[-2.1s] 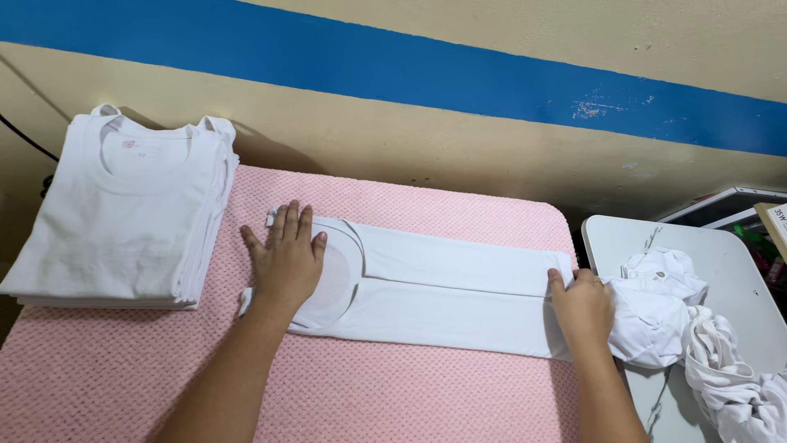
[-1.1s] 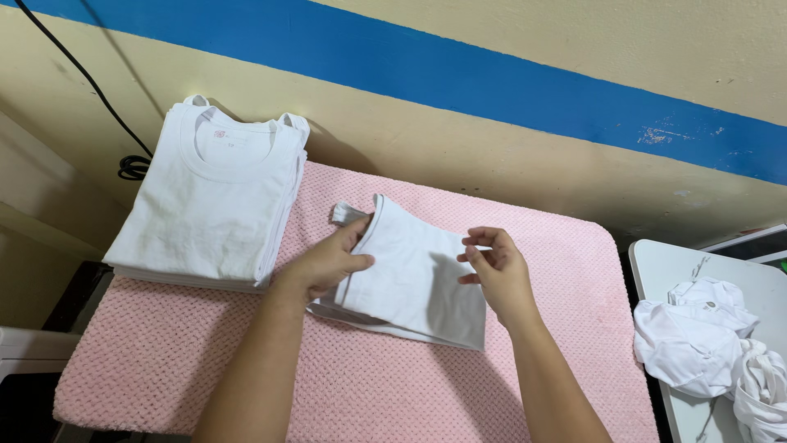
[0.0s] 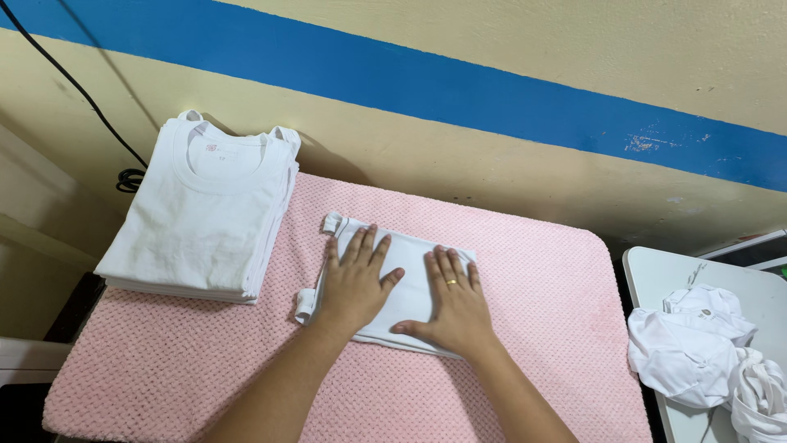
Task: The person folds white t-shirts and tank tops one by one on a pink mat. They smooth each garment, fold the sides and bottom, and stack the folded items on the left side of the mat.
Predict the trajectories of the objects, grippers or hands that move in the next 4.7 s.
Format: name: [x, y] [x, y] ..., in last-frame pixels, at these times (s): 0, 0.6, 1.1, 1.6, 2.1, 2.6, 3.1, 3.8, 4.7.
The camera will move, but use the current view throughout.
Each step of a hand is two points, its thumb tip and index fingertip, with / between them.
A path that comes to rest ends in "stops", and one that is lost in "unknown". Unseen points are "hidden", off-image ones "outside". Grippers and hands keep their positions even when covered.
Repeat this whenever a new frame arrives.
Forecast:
white tank top: [400, 289] [405, 283] [349, 272] [264, 244] [180, 141] [202, 208] [208, 207] [193, 208] [193, 208]
white t-shirt with blue print: [686, 345] [686, 345] [686, 345] hidden hidden hidden hidden [697, 338] [447, 267]
left hand: [403, 272]/[386, 235] [395, 281]/[391, 261] [375, 273]/[383, 269] [168, 226]/[238, 200] [65, 173]/[124, 126] [118, 264]/[146, 235] [197, 284]/[106, 264] [437, 318]/[447, 291] [375, 249]/[377, 230]
right hand: [392, 331]/[434, 256] [453, 304]/[474, 268] [388, 304]/[430, 232] [393, 280]/[407, 246] [397, 282]/[407, 255] [398, 283]/[407, 257] [399, 284]/[407, 260] [622, 334]/[661, 322] [584, 260]/[557, 249]

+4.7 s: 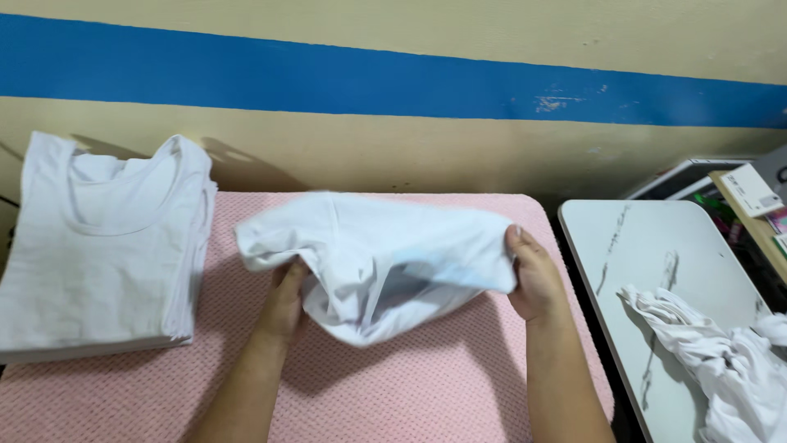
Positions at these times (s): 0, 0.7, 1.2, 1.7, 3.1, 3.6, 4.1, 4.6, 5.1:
white t-shirt with blue print: [375, 262] [347, 301] [339, 290] [345, 302] [337, 297] [364, 241] [344, 263] [345, 252] [349, 257]
left hand: [312, 256]/[314, 235] [278, 255]/[285, 231] [291, 246]/[258, 225] [312, 261]/[311, 244] [327, 280]/[339, 251] [305, 259]/[284, 237] [320, 281]/[318, 257] [302, 273]/[296, 245] [309, 271]/[302, 245]
right hand: [515, 224]/[491, 219] [421, 298]/[418, 284] [377, 230]/[382, 227] [361, 279]/[356, 256] [360, 277]/[357, 253] [558, 233]/[541, 228] [416, 252]/[437, 221] [349, 317]/[354, 281] [358, 306]/[349, 273]

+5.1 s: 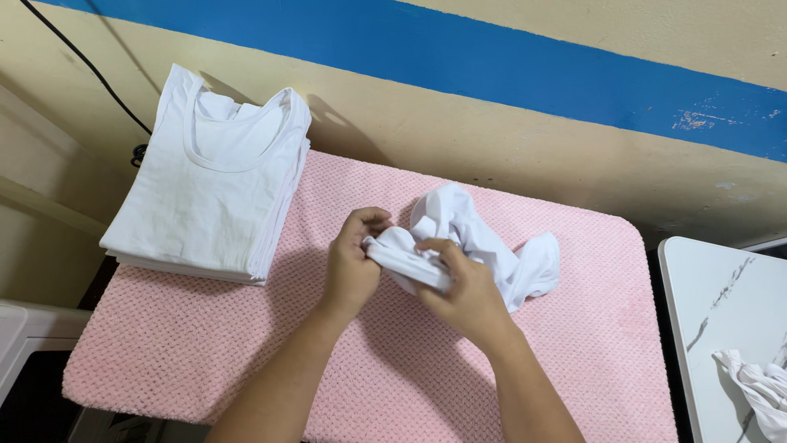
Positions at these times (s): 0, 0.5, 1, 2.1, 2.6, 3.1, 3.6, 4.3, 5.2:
white t-shirt with blue print: [457, 246] [457, 244] [448, 257] [441, 247] [430, 266] [420, 268] [510, 266] [464, 271] [461, 262]
left hand: [392, 244]/[393, 217] [403, 252]/[408, 226] [407, 256]/[427, 243] [402, 234]/[417, 228] [396, 247]/[434, 238] [410, 247]/[417, 236] [251, 184]/[273, 171] [340, 237]/[333, 232] [362, 228]/[356, 215]
right hand: [430, 291]/[429, 257] [435, 275]/[442, 246] [442, 263]/[429, 234] [459, 262]/[472, 235] [468, 248]/[476, 225] [469, 242]/[461, 243] outside [601, 301]/[586, 305] [553, 313]/[553, 287]

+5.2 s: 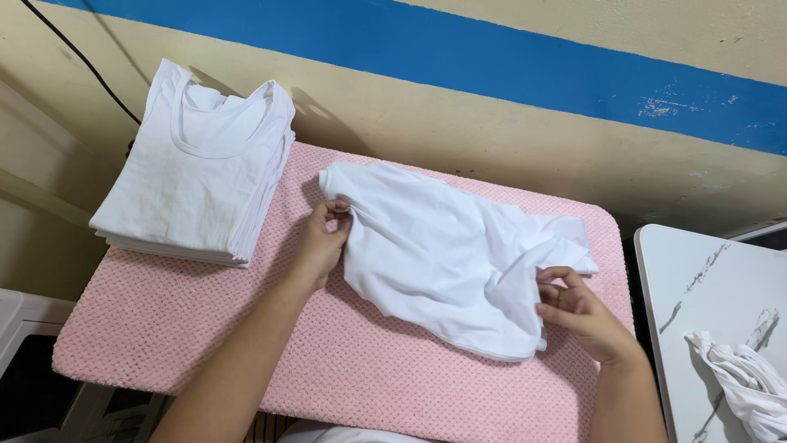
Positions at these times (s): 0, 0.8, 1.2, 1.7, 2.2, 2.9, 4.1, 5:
white t-shirt with blue print: [449, 256] [515, 255] [474, 246] [483, 250] [487, 251] [487, 249] [446, 185] [429, 299]
left hand: [353, 223]/[347, 210] [307, 173]/[312, 160] [356, 207]/[352, 201] [372, 235]/[372, 238] [382, 250]/[378, 251] [385, 221]/[387, 206] [164, 112]/[186, 95] [331, 157]/[312, 160]
right hand: [539, 306]/[540, 281] [784, 304]/[735, 298] [631, 279]/[622, 271] [663, 289]/[677, 283] [651, 301]/[661, 299] [660, 304]/[670, 299] [774, 376]/outside [573, 222]/[591, 221]

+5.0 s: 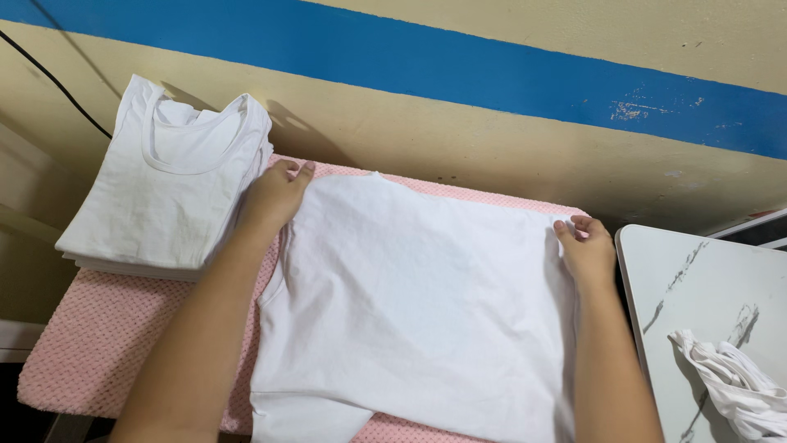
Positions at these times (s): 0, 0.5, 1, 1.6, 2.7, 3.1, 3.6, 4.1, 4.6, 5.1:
left hand: [314, 167]/[295, 171] [361, 297]/[336, 302] [347, 185]/[336, 191] [334, 176]/[313, 178] [337, 181]/[336, 166] [410, 238]/[402, 208] [315, 219]/[302, 193] [294, 313]/[259, 283] [254, 314]/[237, 304] [293, 390]/[268, 325]
right hand: [560, 225]/[577, 223] [551, 233]/[572, 224] [552, 232]/[571, 236] [566, 223]/[572, 229] [563, 207]/[579, 203] [425, 239]/[442, 209] [555, 247]/[579, 231] [575, 368]/[593, 377] [594, 372]/[608, 388] [592, 394]/[617, 400]

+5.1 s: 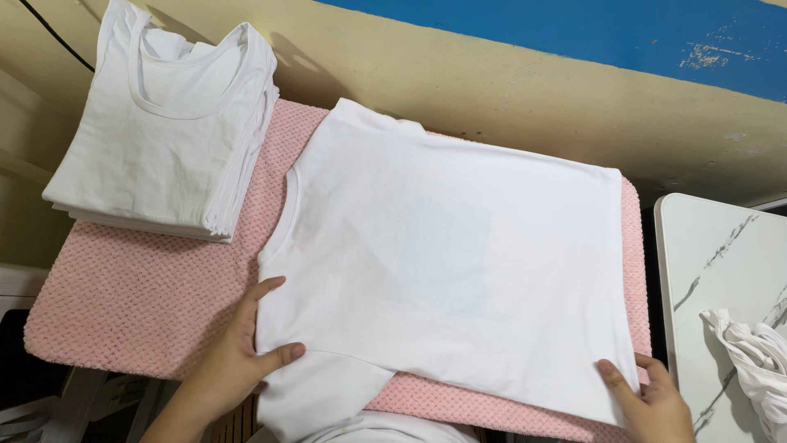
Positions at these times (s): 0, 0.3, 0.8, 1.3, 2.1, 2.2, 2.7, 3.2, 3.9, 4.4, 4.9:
left hand: [305, 340]/[280, 276] [300, 353]/[285, 292] [413, 272]/[417, 241] [382, 302]/[367, 241] [431, 230]/[422, 192] [400, 211]/[387, 174] [446, 208]/[445, 178] [381, 158]/[373, 127] [258, 323]/[289, 305] [300, 336]/[310, 330] [284, 373]/[284, 358]
right hand: [608, 360]/[633, 366] [605, 366]/[636, 374] [456, 290]/[467, 251] [480, 357]/[537, 295] [470, 261]/[499, 223] [505, 260]/[543, 225] [484, 224]/[494, 195] [575, 202]/[600, 180] [615, 419]/[625, 372] [626, 357]/[624, 352] [618, 340]/[619, 336]

